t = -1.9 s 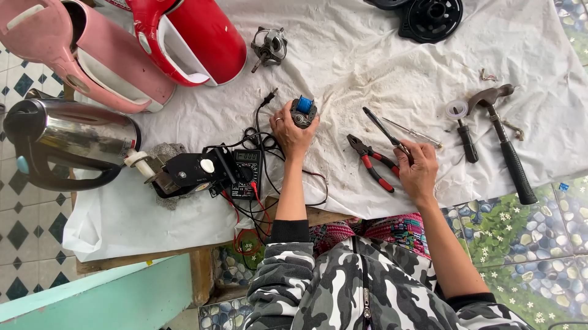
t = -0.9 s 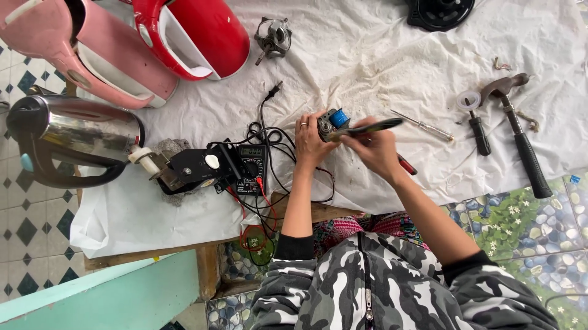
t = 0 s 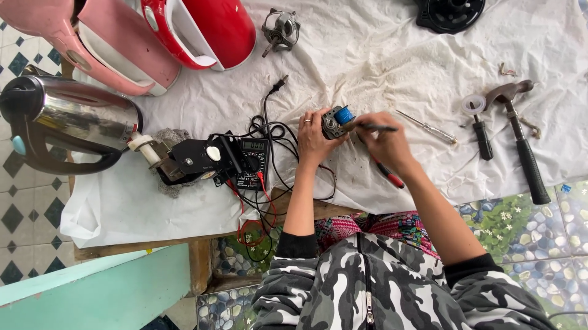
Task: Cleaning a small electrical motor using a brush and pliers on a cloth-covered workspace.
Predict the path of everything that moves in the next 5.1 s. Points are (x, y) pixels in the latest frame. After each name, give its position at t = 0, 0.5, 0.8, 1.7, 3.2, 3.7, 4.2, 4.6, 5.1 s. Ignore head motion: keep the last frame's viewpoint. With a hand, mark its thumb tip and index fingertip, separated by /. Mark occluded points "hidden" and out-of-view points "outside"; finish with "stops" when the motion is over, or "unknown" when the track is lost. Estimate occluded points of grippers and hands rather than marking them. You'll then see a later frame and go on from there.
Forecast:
small electric motor with blue coil: (337, 122) (334, 128) (337, 129) (336, 130) (330, 136) (334, 138) (331, 139) stops
paintbrush with black handle: (369, 126) (340, 91) (346, 94) (356, 123) (387, 123) (387, 123) (387, 123) (349, 125) (354, 130)
left hand: (349, 135)/(330, 109) (348, 141)/(327, 113) (349, 145)/(327, 116) (347, 144)/(328, 120) (344, 146)/(319, 139) (349, 148)/(322, 128) (344, 148)/(321, 129) (344, 153)/(323, 131) (345, 153)/(322, 133)
right hand: (353, 129)/(354, 122) (333, 105)/(335, 99) (335, 111)/(337, 103) (355, 129)/(354, 121) (263, 307)/(254, 294) (363, 161)/(368, 154) (382, 133)/(399, 122) (342, 136)/(345, 132) (350, 142)/(350, 138)

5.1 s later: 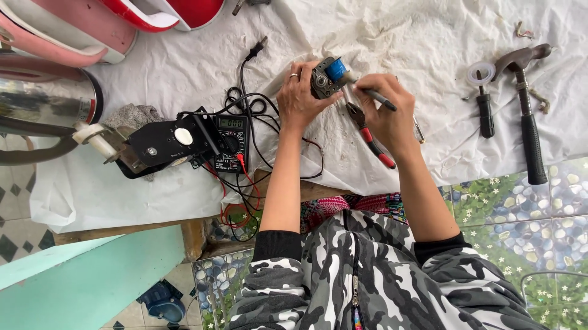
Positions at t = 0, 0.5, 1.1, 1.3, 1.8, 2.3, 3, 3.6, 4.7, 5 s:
small electric motor with blue coil: (327, 77) (328, 76) (328, 75) (329, 75) (334, 75) (333, 71) (328, 66) (338, 58) (334, 47) (336, 48)
paintbrush with black handle: (367, 92) (373, 96) (355, 111) (335, 115) (333, 112) (370, 104) (421, 99) (441, 99) (445, 88) (446, 84)
left hand: (346, 93)/(316, 62) (347, 94)/(316, 62) (334, 90)/(313, 60) (344, 87)/(315, 64) (329, 86)/(319, 67) (349, 91)/(321, 62) (344, 83)/(318, 49) (352, 71)/(325, 57) (343, 59)/(324, 32) (341, 57)/(329, 33)
right hand: (357, 90)/(358, 86) (358, 93)/(358, 88) (337, 105)/(340, 101) (332, 116)/(329, 110) (324, 109)/(326, 101) (355, 97)/(356, 97) (401, 79)/(405, 77) (417, 72)/(424, 70) (422, 63)/(428, 58) (426, 59)/(429, 55)

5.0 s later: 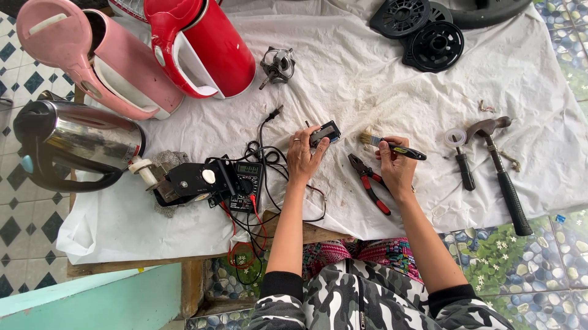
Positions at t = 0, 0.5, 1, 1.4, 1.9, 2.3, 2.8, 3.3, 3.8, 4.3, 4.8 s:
left hand: (327, 139)/(319, 127) (324, 138)/(313, 125) stops

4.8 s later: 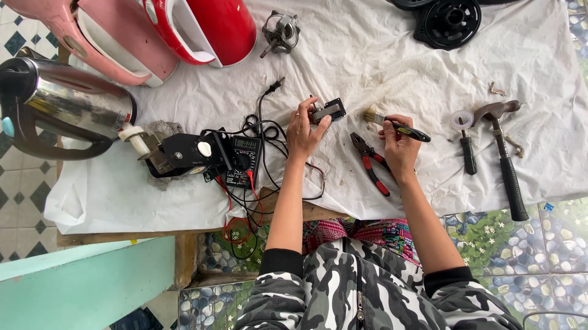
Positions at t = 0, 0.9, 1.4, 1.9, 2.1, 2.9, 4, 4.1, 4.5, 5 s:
small electric motor with blue coil: (327, 112) (324, 122) (312, 110) (312, 110) (312, 110) (319, 113) (325, 149) (324, 150) stops
paintbrush with black handle: (397, 126) (383, 115) (342, 148) (348, 149) (350, 149) (361, 150) (384, 152) (374, 163) (357, 173) (356, 174)
left hand: (331, 118)/(316, 100) (331, 134)/(325, 120) (334, 150)/(325, 128) (336, 156)/(323, 140) (334, 157)/(322, 142) (333, 125)/(307, 108) (335, 164)/(313, 136) (333, 163)/(311, 135) stops
right hand: (385, 119)/(388, 117) (375, 109)/(376, 108) (338, 153)/(333, 146) (341, 154)/(340, 143) (342, 153)/(343, 143) (351, 155)/(357, 141) (378, 153)/(377, 137) (368, 166)/(361, 149) (346, 172)/(350, 167) (341, 171)/(346, 168)

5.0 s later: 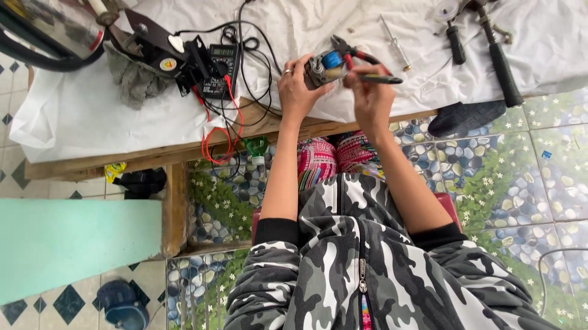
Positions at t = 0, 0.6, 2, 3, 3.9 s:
small electric motor with blue coil: (323, 69) (327, 69) (325, 68) (324, 58) (316, 48)
paintbrush with black handle: (364, 77) (365, 84) (375, 83) (364, 89) (368, 85)
left hand: (339, 85)/(311, 56) (336, 89)/(317, 57) (339, 87)/(317, 54) (331, 67)/(305, 49) (323, 58)/(297, 34)
right hand: (348, 75)/(353, 71) (356, 82)/(359, 78) (365, 78)/(366, 68) (356, 88)/(360, 76) (359, 86)/(366, 73)

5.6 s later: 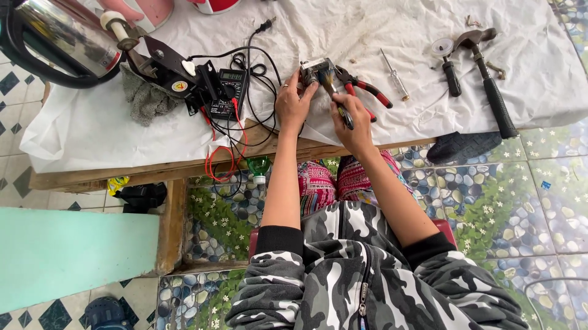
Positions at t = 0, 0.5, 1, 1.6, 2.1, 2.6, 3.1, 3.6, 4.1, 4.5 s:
paintbrush with black handle: (335, 98) (330, 97) (334, 98) (348, 88) (347, 97) (331, 103) (342, 97) (334, 106) (329, 92) (337, 94)
left hand: (318, 83)/(302, 70) (314, 83)/(300, 70) (313, 84)/(300, 72) (312, 82)/(298, 72) (311, 82)/(297, 74) (312, 83)/(298, 72) (306, 80)/(299, 74) (304, 80)/(298, 72) (308, 82)/(300, 72) (309, 84)/(298, 74)
right hand: (332, 105)/(333, 100) (325, 100)/(324, 91) (332, 97)/(331, 91) (350, 89)/(352, 81) (331, 99)/(335, 91) (324, 99)/(326, 93) (329, 98)/(330, 90) (333, 101)/(331, 95) (323, 99)/(324, 90) (332, 92)/(332, 84)

